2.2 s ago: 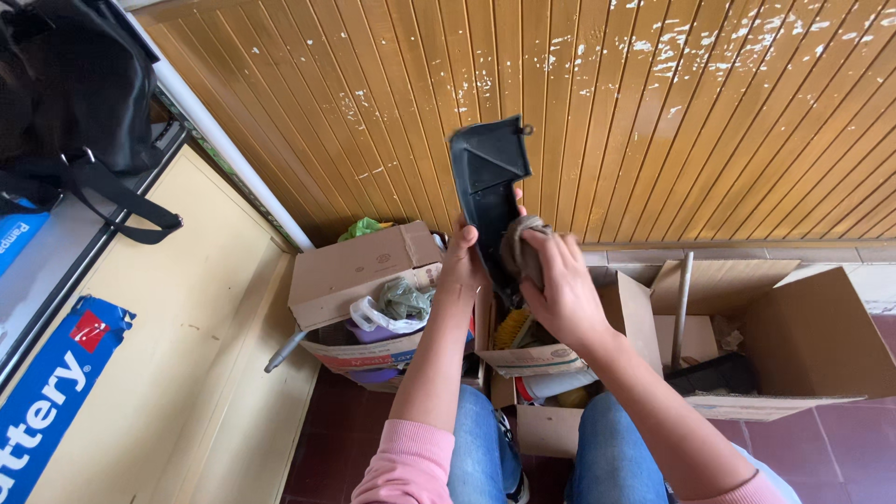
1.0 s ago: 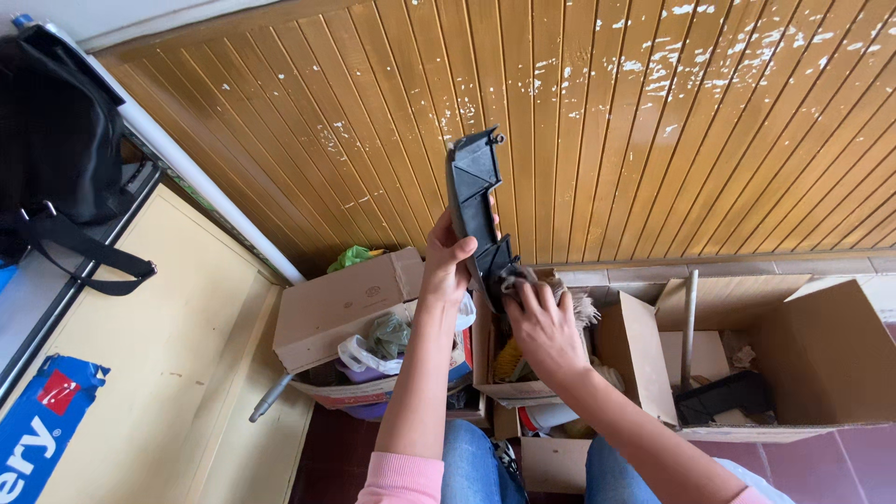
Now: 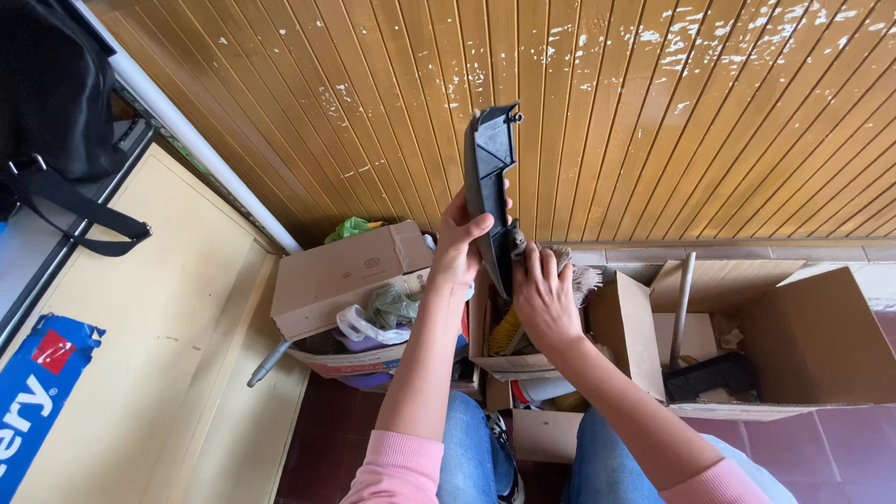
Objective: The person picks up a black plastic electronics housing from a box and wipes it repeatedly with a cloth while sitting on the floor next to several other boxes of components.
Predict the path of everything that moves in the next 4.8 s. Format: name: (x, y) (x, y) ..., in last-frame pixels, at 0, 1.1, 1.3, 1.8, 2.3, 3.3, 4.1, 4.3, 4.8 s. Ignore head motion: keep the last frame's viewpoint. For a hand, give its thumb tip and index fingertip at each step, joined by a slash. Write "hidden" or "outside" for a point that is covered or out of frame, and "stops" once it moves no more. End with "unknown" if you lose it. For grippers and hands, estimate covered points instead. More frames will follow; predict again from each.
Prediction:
black plastic housing: (490, 197) (488, 212) (487, 214) (472, 226) (485, 249) (510, 278) (504, 278) (491, 273) (504, 272)
gray-brown cloth: (529, 253) (526, 275) (527, 281) (522, 276) (565, 249) (564, 214) (549, 193) (574, 219) (544, 287)
left hand: (492, 219)/(488, 175) (492, 240)/(480, 189) (491, 241)/(479, 193) (468, 239)/(467, 200) (471, 249)/(488, 220) (501, 278)/(511, 252) (508, 284)/(507, 254) (486, 277)/(497, 245) (487, 264)/(500, 238)
right hand: (529, 284)/(520, 263) (525, 306)/(516, 288) (534, 304)/(517, 289) (530, 294)/(527, 290) (569, 263)/(562, 253) (566, 219)/(566, 203) (557, 219)/(537, 180) (577, 227)/(573, 198) (524, 307)/(534, 280)

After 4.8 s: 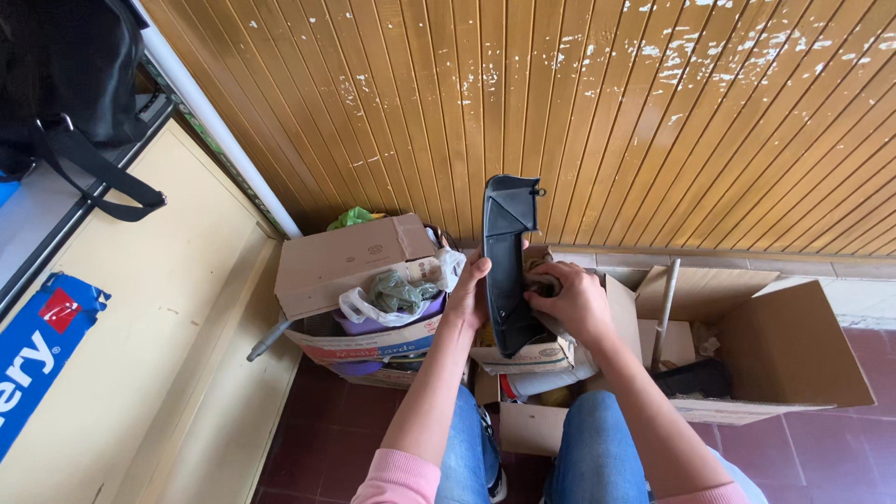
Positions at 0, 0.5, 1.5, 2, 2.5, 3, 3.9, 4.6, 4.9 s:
black plastic housing: (507, 263) (523, 238) (504, 261) (510, 273) (496, 276) (522, 293) (504, 266) (495, 267) (491, 287)
gray-brown cloth: (543, 280) (560, 269) (562, 237) (535, 246) (564, 242) (534, 265) (541, 291) (587, 316) (594, 299)
left hand: (494, 252)/(505, 231) (466, 261)/(483, 277) (528, 256)/(514, 271) (528, 258)/(523, 267) (513, 260)/(504, 278) (523, 246)/(525, 251) (522, 262)/(511, 272) (481, 248)/(478, 235) (478, 260)/(485, 242)
right hand: (524, 298)/(533, 273) (546, 282)/(560, 266) (555, 261)/(552, 248) (540, 262)/(529, 258) (566, 255)/(545, 246) (541, 288)/(518, 279) (549, 312)/(525, 304) (603, 278)/(594, 271) (592, 270)/(588, 266)

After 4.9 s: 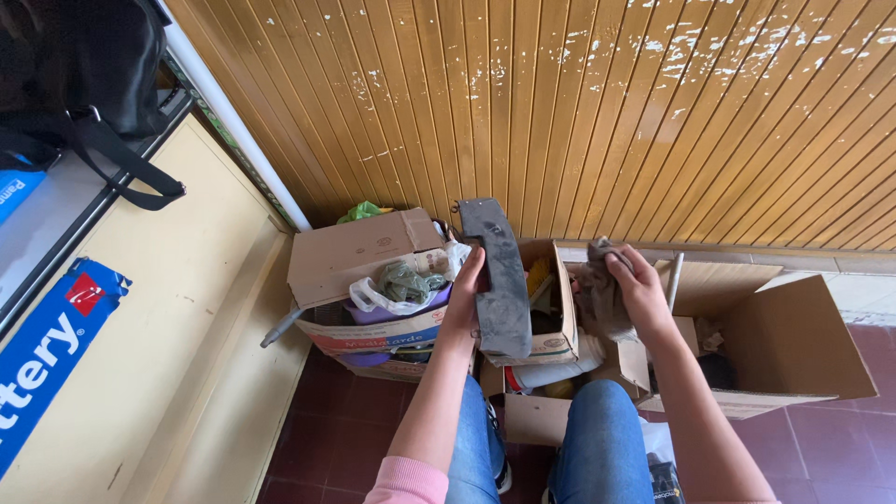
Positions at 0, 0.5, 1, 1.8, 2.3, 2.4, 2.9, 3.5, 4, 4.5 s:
black plastic housing: (500, 274) (513, 276) (524, 290) (524, 287) (533, 295) (530, 301) (538, 311) (537, 307) (532, 297) (532, 297)
gray-brown cloth: (601, 287) (589, 239) (526, 209) (525, 200) (551, 212) (555, 213) (560, 234) (585, 206) (598, 212) (600, 215)
left hand: (488, 248)/(494, 231) (511, 252)/(514, 246) (521, 264)/(518, 282) (526, 270)/(514, 291) (528, 287)/(518, 307) (521, 290)/(512, 310) (535, 300)/(522, 321) (538, 299)/(527, 321) (520, 280)/(540, 279) (515, 276)/(535, 274)
right hand: (598, 259)/(595, 255) (593, 213)/(604, 204) (527, 229)/(514, 213) (530, 223)/(524, 206) (552, 205)/(548, 200) (561, 208)/(563, 205) (538, 213)/(543, 222) (591, 182)/(585, 198) (616, 173)/(597, 186) (621, 174)/(598, 184)

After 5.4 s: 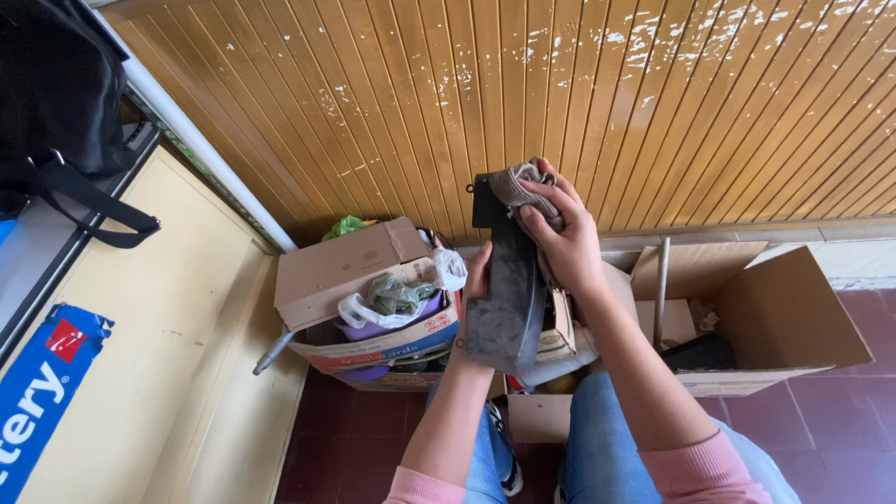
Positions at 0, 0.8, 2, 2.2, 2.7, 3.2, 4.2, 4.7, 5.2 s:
black plastic housing: (511, 269) (505, 247) (508, 232) (505, 240) (505, 246) (475, 221) (462, 249) (470, 227) (487, 223)
gray-brown cloth: (528, 192) (511, 255) (509, 259) (509, 268) (503, 283) (536, 293) (556, 258) (533, 265) (533, 260)
left hand: (488, 233)/(515, 224) (503, 243)/(513, 230) (500, 219)/(531, 241) (494, 218)/(520, 240) (478, 205)/(514, 235) (450, 205)/(462, 213) (454, 261)/(450, 257) (465, 244)/(462, 231) (489, 249)/(488, 247)
right hand: (524, 214)/(521, 186) (513, 288)/(494, 262) (516, 302)/(492, 280) (511, 316)/(484, 301) (484, 329)/(473, 319) (534, 288)/(544, 270) (564, 226)/(561, 231) (536, 240)/(537, 245) (544, 251)/(552, 224)

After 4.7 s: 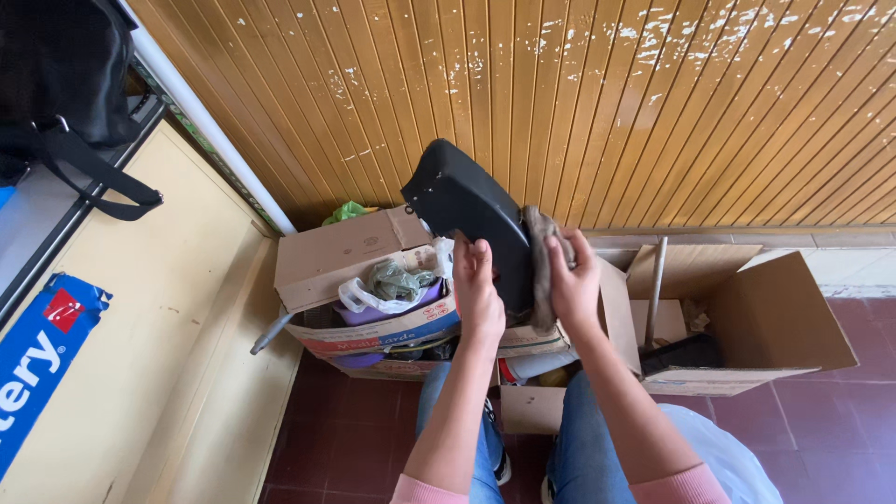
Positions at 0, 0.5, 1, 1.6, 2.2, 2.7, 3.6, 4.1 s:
black plastic housing: (483, 220) (501, 216) (509, 219) (528, 261) (522, 229) (538, 207) (536, 259) (491, 229)
gray-brown cloth: (543, 260) (545, 256) (542, 241) (546, 196) (556, 206) (565, 260) (545, 184) (527, 292)
left hand: (477, 236)/(474, 223) (501, 242)/(499, 240) (508, 248)/(509, 246) (549, 268)/(539, 260) (525, 244)/(524, 245) (500, 223)/(489, 211) (517, 238)/(529, 222) (474, 223)/(492, 207)
right hand: (547, 236)/(548, 241) (557, 247)/(567, 220) (533, 250)/(557, 210) (534, 222)/(535, 201) (550, 201)/(568, 168) (557, 264)/(581, 242) (530, 207)/(544, 188) (526, 320)/(507, 312)

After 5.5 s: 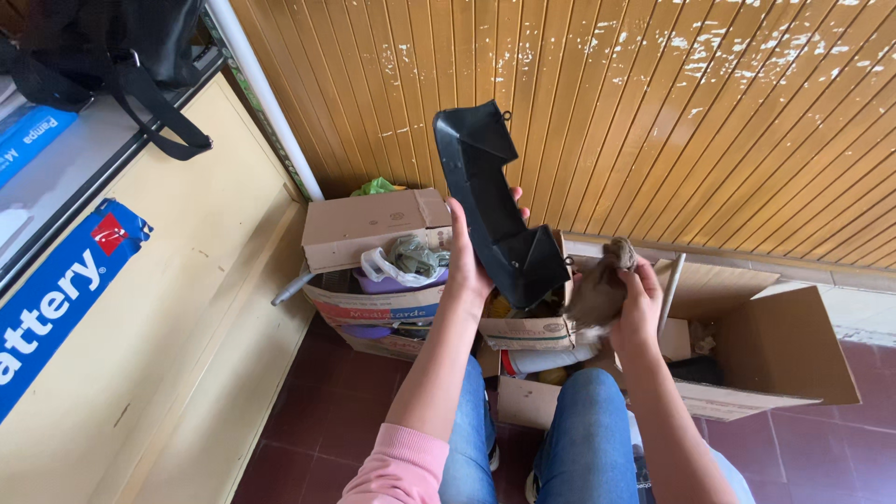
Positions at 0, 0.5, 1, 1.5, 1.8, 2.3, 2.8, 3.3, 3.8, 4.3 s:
black plastic housing: (486, 207) (566, 208) (514, 212) (555, 236) (552, 235) (505, 198) (521, 213) (506, 219) (510, 218) (571, 232)
gray-brown cloth: (601, 288) (622, 268) (548, 278) (580, 204) (591, 164) (564, 279) (583, 263) (660, 285) (643, 290) (725, 364)
left hand: (447, 198)/(503, 180) (520, 209)/(511, 198) (512, 211)/(538, 208) (568, 231)/(576, 222) (549, 234)/(559, 225) (488, 193)/(531, 182) (489, 203)/(540, 187) (471, 207)/(519, 193) (489, 204)/(527, 206) (553, 220)/(588, 227)
right hand: (624, 266)/(622, 253) (610, 278)/(624, 264) (568, 301)/(549, 277) (567, 228)/(582, 189) (579, 187)/(591, 156) (560, 285)/(567, 259) (587, 275)/(586, 256) (660, 278)/(673, 257) (649, 293)/(648, 278) (746, 331)/(744, 351)

